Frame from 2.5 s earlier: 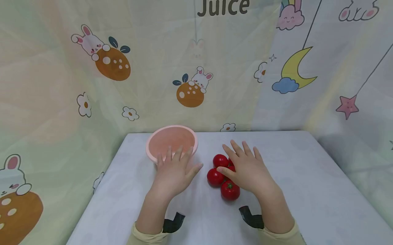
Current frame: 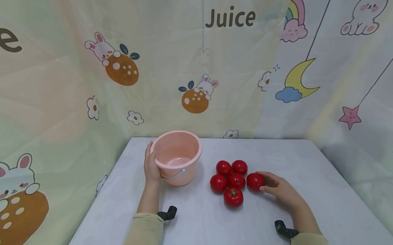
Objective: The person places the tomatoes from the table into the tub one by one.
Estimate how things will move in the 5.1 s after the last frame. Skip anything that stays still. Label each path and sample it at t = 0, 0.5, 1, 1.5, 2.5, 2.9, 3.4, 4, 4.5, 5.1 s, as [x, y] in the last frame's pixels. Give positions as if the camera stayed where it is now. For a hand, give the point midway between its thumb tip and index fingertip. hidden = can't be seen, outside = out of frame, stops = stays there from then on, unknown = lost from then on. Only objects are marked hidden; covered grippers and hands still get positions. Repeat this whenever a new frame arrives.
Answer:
red tomato: [255, 182] [256, 171] [251, 159] [240, 148] [198, 139] [186, 139] [177, 142] [172, 147] [170, 155] [180, 163]
right hand: [260, 180] [261, 170] [257, 158] [247, 147] [204, 137] [190, 137] [181, 139] [174, 146] [172, 153] [171, 153]

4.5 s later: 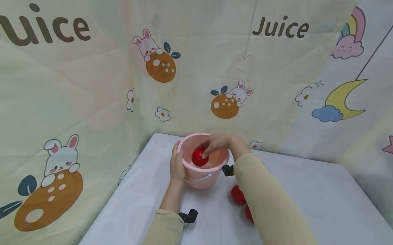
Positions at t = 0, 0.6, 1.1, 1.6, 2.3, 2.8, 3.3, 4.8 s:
red tomato: [200, 157] [208, 168] stops
right hand: [201, 155] [199, 155] [203, 148] [225, 145] [265, 164] [270, 174] [270, 179] [271, 180]

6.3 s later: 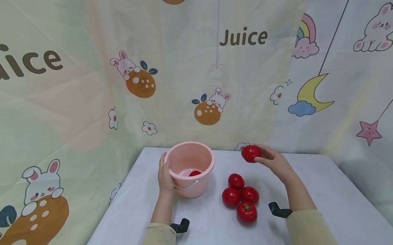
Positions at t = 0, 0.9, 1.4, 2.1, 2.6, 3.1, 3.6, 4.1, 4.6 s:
red tomato: [251, 154] [236, 143] [221, 141] [202, 144] [194, 146] [187, 150] [183, 155] [184, 162] [183, 175]
right hand: [257, 152] [241, 142] [225, 140] [205, 142] [196, 144] [188, 149] [183, 154] [183, 159] [183, 159]

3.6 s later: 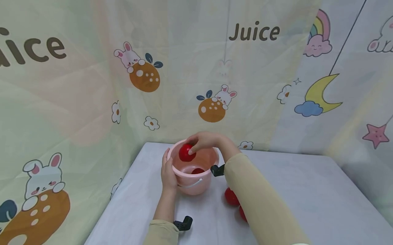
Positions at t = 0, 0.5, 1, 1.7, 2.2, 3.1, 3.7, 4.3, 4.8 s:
red tomato: [187, 152] [188, 159] [187, 173] hidden hidden hidden hidden hidden hidden
right hand: [187, 152] [187, 157] [187, 157] [199, 145] [226, 148] [255, 177] [258, 187] [258, 193] [257, 194]

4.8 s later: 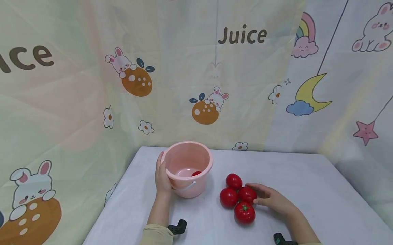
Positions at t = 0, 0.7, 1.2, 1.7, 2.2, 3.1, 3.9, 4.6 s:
red tomato: [247, 195] [248, 194] [247, 187] [246, 174] [243, 162] [226, 145] [202, 144] [185, 148]
right hand: [251, 194] [250, 193] [251, 186] [249, 173] [247, 161] [230, 144] [205, 142] [187, 146]

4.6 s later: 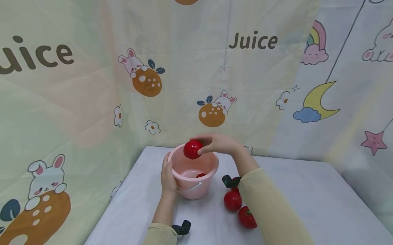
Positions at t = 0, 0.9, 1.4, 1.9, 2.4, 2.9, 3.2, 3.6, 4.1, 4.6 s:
red tomato: [193, 149] [190, 160] [192, 166] [196, 171] [194, 170] [190, 172] stops
right hand: [195, 147] [191, 159] [192, 164] [193, 169] [191, 166] [190, 164] [194, 161] [205, 154] [229, 161] [236, 171]

